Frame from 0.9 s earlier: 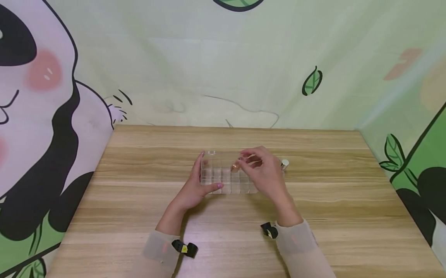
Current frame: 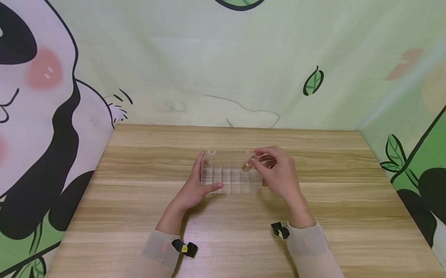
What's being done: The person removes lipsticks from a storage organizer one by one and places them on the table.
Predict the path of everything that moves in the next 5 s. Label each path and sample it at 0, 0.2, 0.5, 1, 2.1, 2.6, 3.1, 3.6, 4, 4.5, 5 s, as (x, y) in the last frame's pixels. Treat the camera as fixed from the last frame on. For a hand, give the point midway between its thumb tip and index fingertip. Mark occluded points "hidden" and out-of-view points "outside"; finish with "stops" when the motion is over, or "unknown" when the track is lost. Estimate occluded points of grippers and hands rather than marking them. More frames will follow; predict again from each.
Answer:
rose-gold lipstick tube: (249, 164) (251, 164) (255, 164) (261, 164) (270, 163) (275, 163) (278, 163) (281, 164) (283, 164) (286, 163) (287, 163)
right hand: (248, 155) (250, 155) (253, 156) (260, 155) (267, 154) (272, 153) (275, 154) (278, 154) (280, 154) stops

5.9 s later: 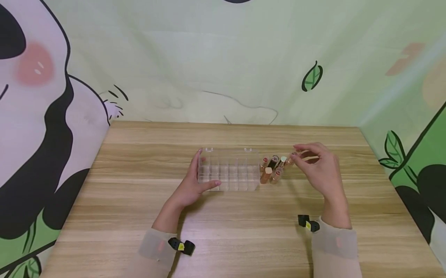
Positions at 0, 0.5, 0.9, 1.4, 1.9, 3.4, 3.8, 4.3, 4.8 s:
rose-gold lipstick tube: (289, 161) (291, 161) (291, 162) (291, 164) (290, 166) (288, 171) (287, 172) (286, 173) (285, 175)
right hand: (284, 151) (285, 151) (286, 152) (286, 154) (285, 158) (283, 163) stops

